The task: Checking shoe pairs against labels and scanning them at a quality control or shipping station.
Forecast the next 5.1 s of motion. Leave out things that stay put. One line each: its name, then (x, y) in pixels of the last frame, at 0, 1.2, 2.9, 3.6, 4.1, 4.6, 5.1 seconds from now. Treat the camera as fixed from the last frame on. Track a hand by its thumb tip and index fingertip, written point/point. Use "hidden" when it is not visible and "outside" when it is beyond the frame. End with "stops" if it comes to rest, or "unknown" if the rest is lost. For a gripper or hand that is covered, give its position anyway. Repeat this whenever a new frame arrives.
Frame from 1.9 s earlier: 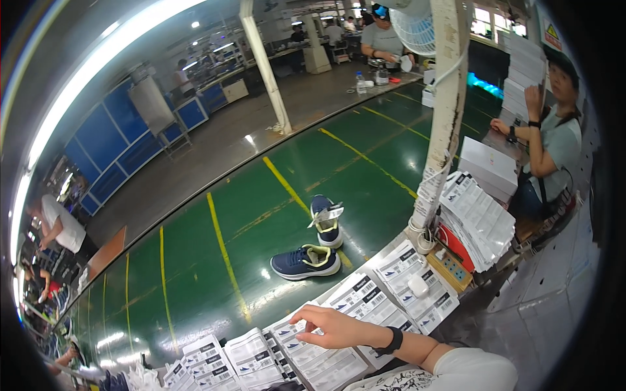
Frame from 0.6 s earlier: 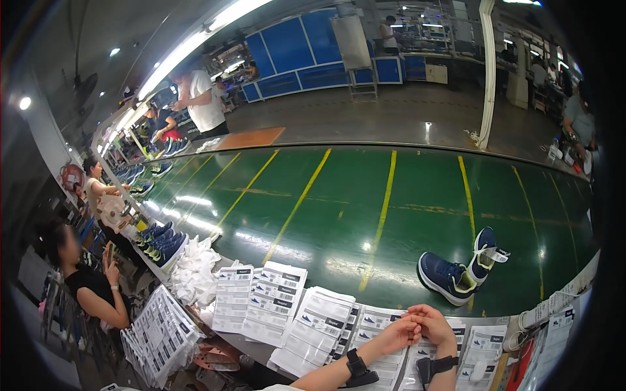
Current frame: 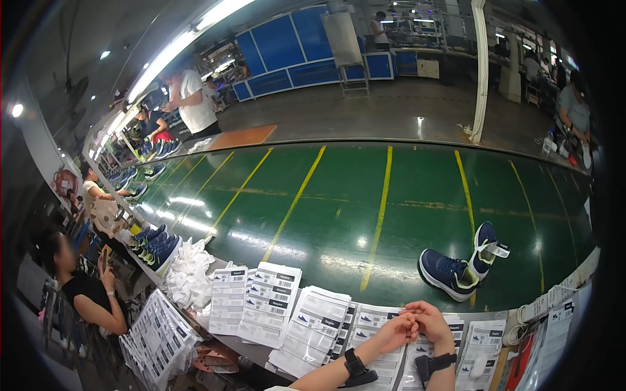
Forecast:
right hand: (414, 316)/(408, 307) (411, 315)/(405, 307) (408, 313)/(401, 306) (407, 312)/(401, 306) (406, 312)/(400, 306) stops

